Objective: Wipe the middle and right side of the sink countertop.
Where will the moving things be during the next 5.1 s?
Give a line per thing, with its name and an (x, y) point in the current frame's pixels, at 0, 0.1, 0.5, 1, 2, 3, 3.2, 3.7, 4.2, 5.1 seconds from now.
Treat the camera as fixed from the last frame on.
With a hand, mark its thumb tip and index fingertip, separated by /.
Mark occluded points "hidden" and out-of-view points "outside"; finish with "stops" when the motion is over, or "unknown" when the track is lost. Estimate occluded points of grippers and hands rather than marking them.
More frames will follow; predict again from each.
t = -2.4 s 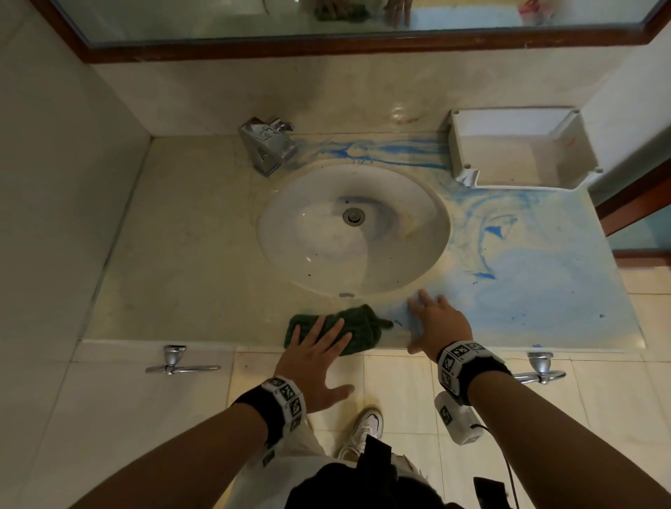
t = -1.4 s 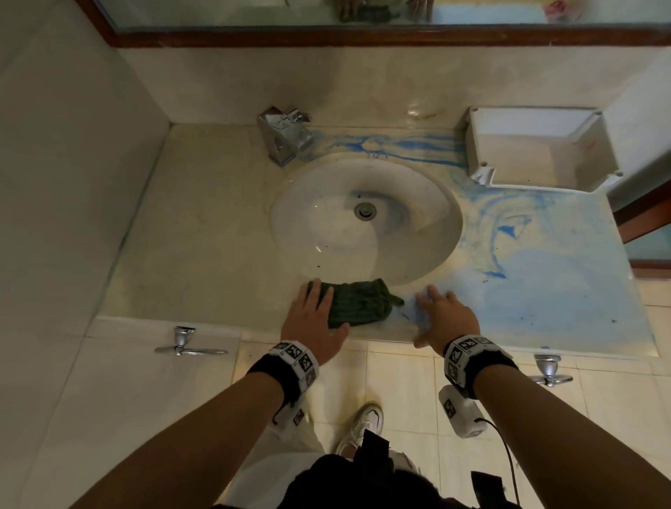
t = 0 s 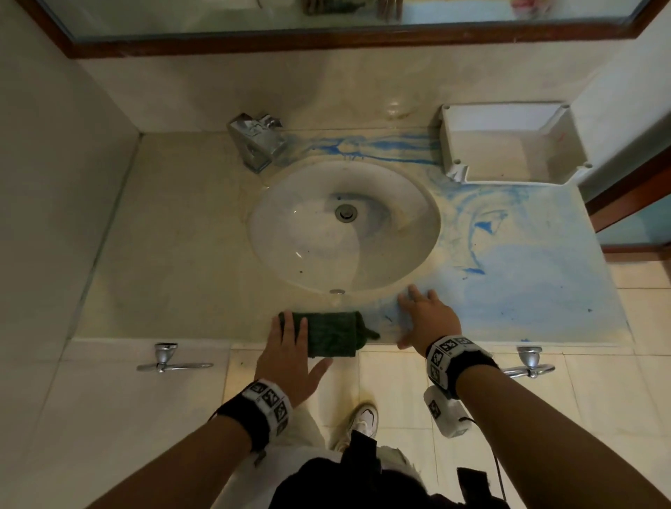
dark green cloth: (325, 334) (327, 324) (325, 316) (337, 318) (381, 327) (412, 320) (411, 309) (416, 314) (395, 303) (344, 314)
left hand: (330, 354)/(301, 318) (339, 337)/(305, 304) (352, 349)/(338, 308) (358, 360)/(348, 321) (412, 366)/(386, 320) (439, 359)/(417, 315) (443, 346)/(418, 304) (416, 340)/(412, 316) (332, 329)/(330, 312) (356, 287)/(349, 285)
right hand: (401, 345)/(400, 294) (400, 344)/(400, 293) (405, 341)/(406, 299) (458, 337)/(468, 283) (475, 346)/(474, 289) (473, 343)/(472, 286) (473, 345)/(472, 285) (466, 315)/(465, 293) (411, 320)/(407, 309) (366, 305)/(378, 284)

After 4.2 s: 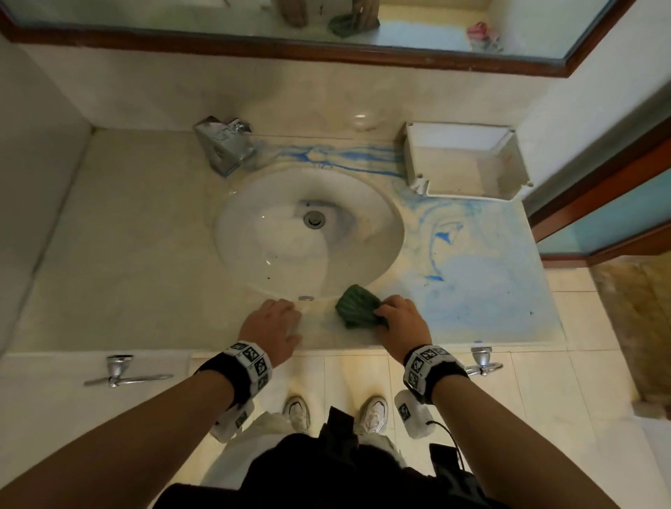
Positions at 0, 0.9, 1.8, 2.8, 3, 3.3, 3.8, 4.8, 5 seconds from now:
dark green cloth: (362, 309) (313, 320) (353, 334) (365, 319) (328, 318) (347, 325) (343, 322) (312, 319) (359, 317)
left hand: (300, 335)/(298, 318) (325, 294)/(319, 293) (334, 305)/(330, 303) (275, 339)/(265, 301) stops
right hand: (377, 325)/(373, 314) (335, 311)/(346, 291) (350, 299)/(354, 290) (371, 341)/(365, 306) (328, 348)/(324, 307) (358, 351)/(344, 315) (349, 349)/(341, 312) (320, 344)/(310, 309) (366, 343)/(359, 310)

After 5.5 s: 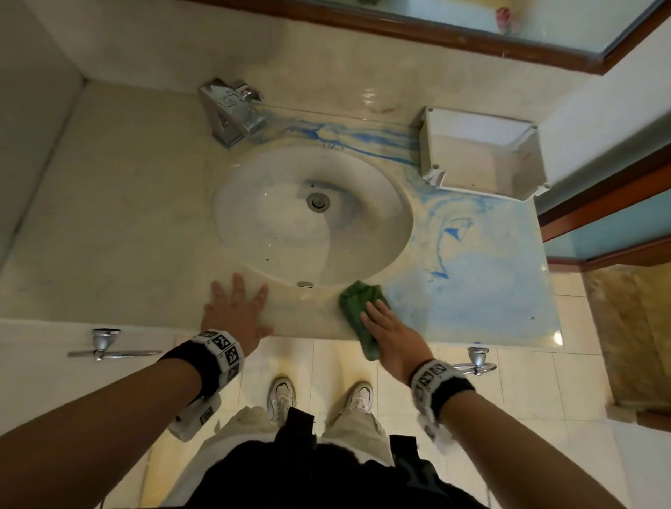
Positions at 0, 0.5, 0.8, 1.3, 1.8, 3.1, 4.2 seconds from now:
dark green cloth: (363, 315) (358, 308) (371, 303) (390, 314) (386, 314) (384, 303) (417, 310)
left hand: (272, 325)/(264, 283) (279, 324)/(268, 284) (312, 324)/(282, 286) (321, 320)/(284, 285) (322, 315)/(284, 284) (324, 312)/(283, 282) (351, 320)/(290, 289)
right hand: (376, 347)/(362, 312) (367, 336)/(357, 309) (376, 328)/(368, 304) (416, 356)/(397, 328) (404, 339)/(388, 322) (396, 323)/(380, 303) (427, 331)/(413, 306)

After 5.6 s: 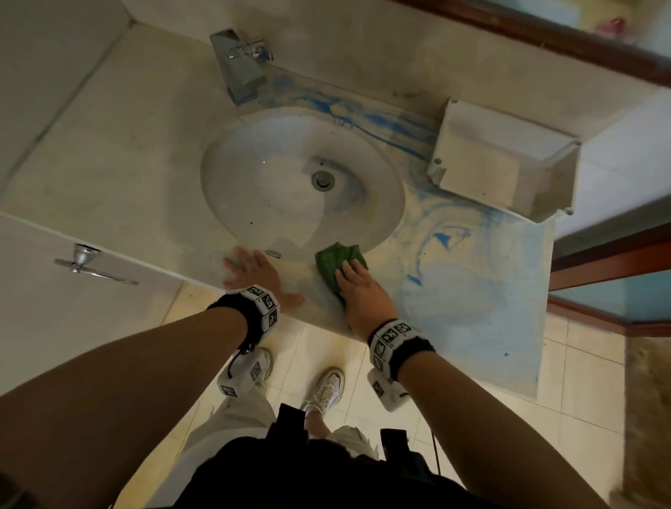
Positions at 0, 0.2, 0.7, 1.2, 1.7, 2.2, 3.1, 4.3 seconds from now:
dark green cloth: (340, 273) (365, 310) (351, 292) (339, 276) (385, 286) (321, 299) (362, 310) (338, 297)
left hand: (303, 299)/(252, 251) (303, 298)/(253, 252) (303, 298)/(252, 251) (303, 299)/(252, 249) (266, 298)/(270, 254) (256, 294)/(258, 245) stops
right hand: (343, 293)/(335, 268) (373, 349)/(366, 320) (358, 318)/(350, 293) (341, 285)/(333, 270) (384, 303)/(385, 279) (311, 321)/(319, 295) (341, 318)/(357, 306) (320, 312)/(332, 294)

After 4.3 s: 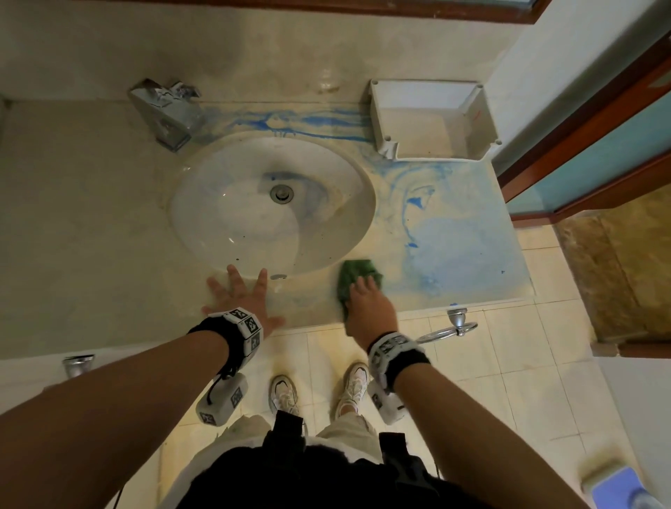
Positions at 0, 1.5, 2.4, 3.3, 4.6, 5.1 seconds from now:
dark green cloth: (358, 288) (376, 258) (361, 291) (330, 279) (404, 278) (461, 287)
left hand: (287, 321)/(263, 270) (287, 319)/(264, 269) (288, 318)/(264, 269) (292, 319)/(264, 269) (372, 298)/(314, 278) (370, 298)/(314, 278)
right hand: (349, 307)/(350, 288) (377, 268)/(369, 252) (351, 319)/(358, 287) (316, 290)/(326, 258) (409, 300)/(398, 268) (467, 310)/(455, 280)

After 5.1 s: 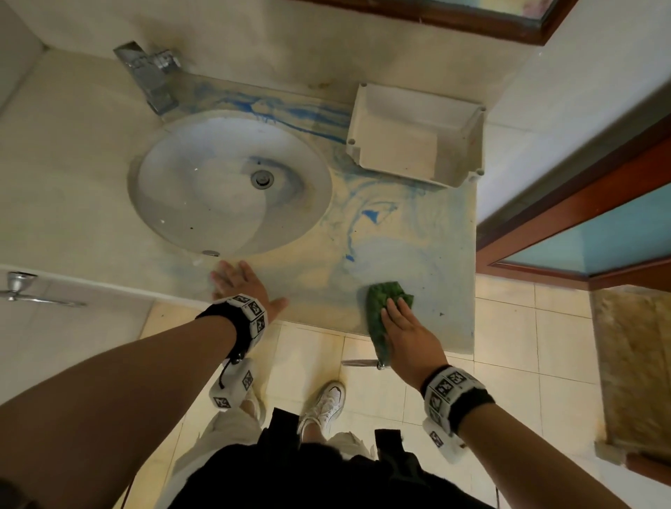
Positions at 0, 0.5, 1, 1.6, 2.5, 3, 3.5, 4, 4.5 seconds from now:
dark green cloth: (386, 316) (379, 312) (336, 271) (332, 266) (362, 288) (341, 259) (384, 307) (405, 309) (389, 296)
left hand: (287, 299)/(237, 262) (287, 296)/(236, 261) (288, 297)/(237, 260) (289, 297)/(237, 259) (291, 297)/(238, 259) (294, 298)/(240, 258) (294, 295)/(240, 258) (295, 295)/(239, 258) (349, 303)/(285, 271)
right hand: (382, 342)/(383, 307) (381, 339)/(378, 304) (341, 286)/(332, 258) (336, 280)/(327, 251) (366, 306)/(361, 275) (341, 275)/(340, 244) (377, 333)/(383, 302) (407, 330)/(401, 301) (394, 315)/(386, 283)

